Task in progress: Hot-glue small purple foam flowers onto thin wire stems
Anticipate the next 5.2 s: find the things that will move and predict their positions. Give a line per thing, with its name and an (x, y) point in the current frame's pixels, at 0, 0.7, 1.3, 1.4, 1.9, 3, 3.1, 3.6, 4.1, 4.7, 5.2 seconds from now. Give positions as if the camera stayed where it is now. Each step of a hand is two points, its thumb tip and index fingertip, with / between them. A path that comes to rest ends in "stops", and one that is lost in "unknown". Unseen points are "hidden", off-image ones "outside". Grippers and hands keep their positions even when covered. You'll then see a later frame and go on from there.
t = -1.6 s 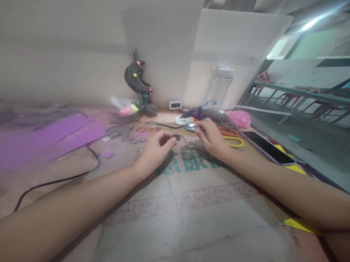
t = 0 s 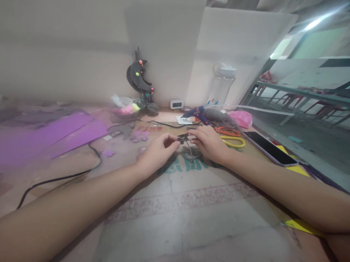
right hand: (191, 139)/(186, 135) (192, 139)/(186, 137) (192, 136)/(188, 130) (192, 135)/(188, 131) (186, 143)/(185, 147) (185, 147)/(184, 149) (185, 146)/(184, 148) (185, 147)/(184, 148) (185, 146)/(185, 148) stops

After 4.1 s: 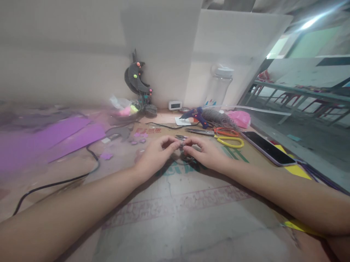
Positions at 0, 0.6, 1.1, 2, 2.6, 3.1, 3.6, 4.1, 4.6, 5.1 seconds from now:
pink-handled thread snips: (182, 138) (182, 138) (182, 138) (182, 138) (187, 137) (192, 132) (188, 139) (188, 141) (189, 137) (190, 135)
right hand: (184, 148)/(183, 150) (185, 144)/(186, 150) (185, 146)/(185, 151) (190, 137)/(186, 139) (192, 139)/(187, 137) (195, 132)/(188, 131) (192, 139)/(185, 137) (191, 141)/(186, 140) (192, 138)/(187, 136) (192, 137)/(189, 134)

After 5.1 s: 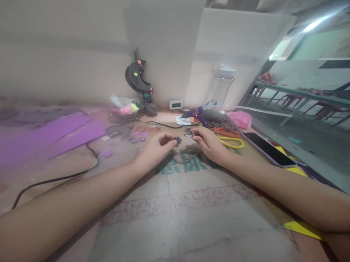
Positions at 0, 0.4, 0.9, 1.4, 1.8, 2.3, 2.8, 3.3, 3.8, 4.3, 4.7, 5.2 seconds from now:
small purple and gray foam flower: (178, 140) (178, 140) (180, 142) (180, 143) (179, 141) (180, 141) (183, 143) stops
pink-handled thread snips: (190, 135) (187, 137) (187, 139) (188, 140) (193, 129) (187, 136) (182, 140) stops
left hand: (178, 141)/(176, 142) (178, 141)/(176, 144) (179, 144)/(178, 147) (179, 144)/(178, 148) (179, 143)/(178, 146) (179, 142)/(178, 146) (182, 144)/(180, 149) (181, 143)/(182, 144) (176, 138)/(177, 145) (183, 150)/(183, 154) (179, 142)/(179, 147) (179, 141)/(178, 147)
right hand: (192, 136)/(189, 134) (191, 138)/(187, 137) (189, 143)/(186, 138) (189, 143)/(186, 140) (195, 132)/(190, 130) (191, 138)/(186, 131) (186, 141)/(184, 144) (185, 145)/(186, 149) stops

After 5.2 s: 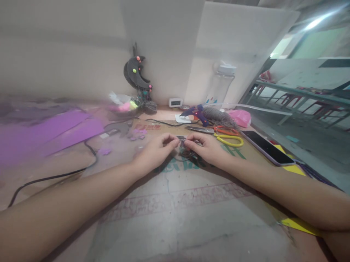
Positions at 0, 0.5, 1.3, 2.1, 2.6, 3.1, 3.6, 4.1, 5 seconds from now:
small purple and gray foam flower: (182, 143) (183, 142) (183, 143) (183, 143) (183, 143) (186, 142) (192, 131) stops
strand of gray yarn: hidden hidden hidden hidden hidden (201, 159) (215, 167) (217, 172) (218, 169)
left hand: (178, 139)/(177, 145) (176, 137)/(174, 143) (174, 137)/(173, 138) (172, 139)/(176, 135) (174, 139)/(176, 136) (185, 158)/(184, 145) (193, 171)/(194, 154) (203, 209)/(210, 179) (192, 154)/(189, 168)
right hand: (185, 142)/(186, 146) (186, 140)/(187, 145) (185, 140)/(188, 146) (185, 140)/(188, 147) (185, 139)/(188, 146) (186, 138)/(190, 145) (192, 127)/(196, 134) stops

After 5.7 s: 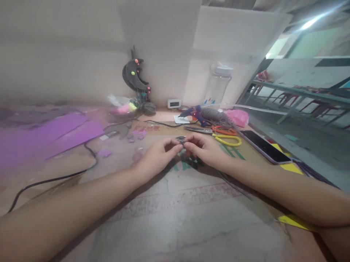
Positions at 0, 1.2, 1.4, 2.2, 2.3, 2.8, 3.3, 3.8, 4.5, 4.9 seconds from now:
small purple and gray foam flower: (183, 144) (181, 146) (182, 145) (183, 144) (183, 144) (188, 153) (189, 155) (189, 154) (193, 164) (187, 151)
strand of gray yarn: (226, 180) (226, 179) (225, 177) (208, 159) (202, 152) (190, 141) (213, 120) (230, 116) (190, 146) (214, 115)
left hand: (183, 145)/(181, 152) (176, 145)/(181, 140) (181, 143)/(181, 148) (182, 142)/(180, 147) (183, 142)/(179, 149) (190, 151)/(185, 157) (189, 152)/(185, 158) (188, 152)/(185, 158) (192, 160)/(188, 165) (187, 149)/(182, 155)
right hand: (184, 143)/(185, 146) (183, 143)/(186, 146) (183, 143)/(186, 146) (196, 147)/(196, 148) (194, 142)/(194, 143) (196, 135)/(193, 134) (231, 99)/(232, 98) (241, 91)/(243, 93) (193, 140)/(189, 139) (234, 97)/(234, 94)

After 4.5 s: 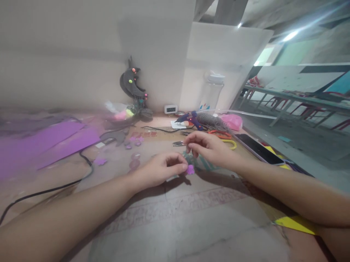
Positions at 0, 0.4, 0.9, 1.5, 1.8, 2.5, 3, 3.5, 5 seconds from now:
small purple and gray foam flower: (190, 170) (184, 156) (186, 160) (186, 161) (187, 162) (187, 162) (176, 145) (174, 143) (180, 149)
strand of gray yarn: (187, 151) (209, 120) (205, 114) hidden hidden hidden hidden hidden hidden
left hand: (189, 166)/(186, 171) (184, 155)/(180, 161) (185, 157)/(181, 163) (186, 159)/(183, 165) (187, 159)/(184, 165) (186, 159)/(183, 164) (175, 144)/(174, 149) (172, 141)/(171, 146) (178, 147)/(177, 154)
right hand: (190, 146)/(185, 144) (227, 103)/(226, 100) (208, 119)/(205, 120) (187, 142)/(183, 141) (189, 140)/(183, 141) (193, 134)/(194, 137) (189, 147)/(186, 149) (188, 145)/(182, 144) (194, 128)/(194, 122)

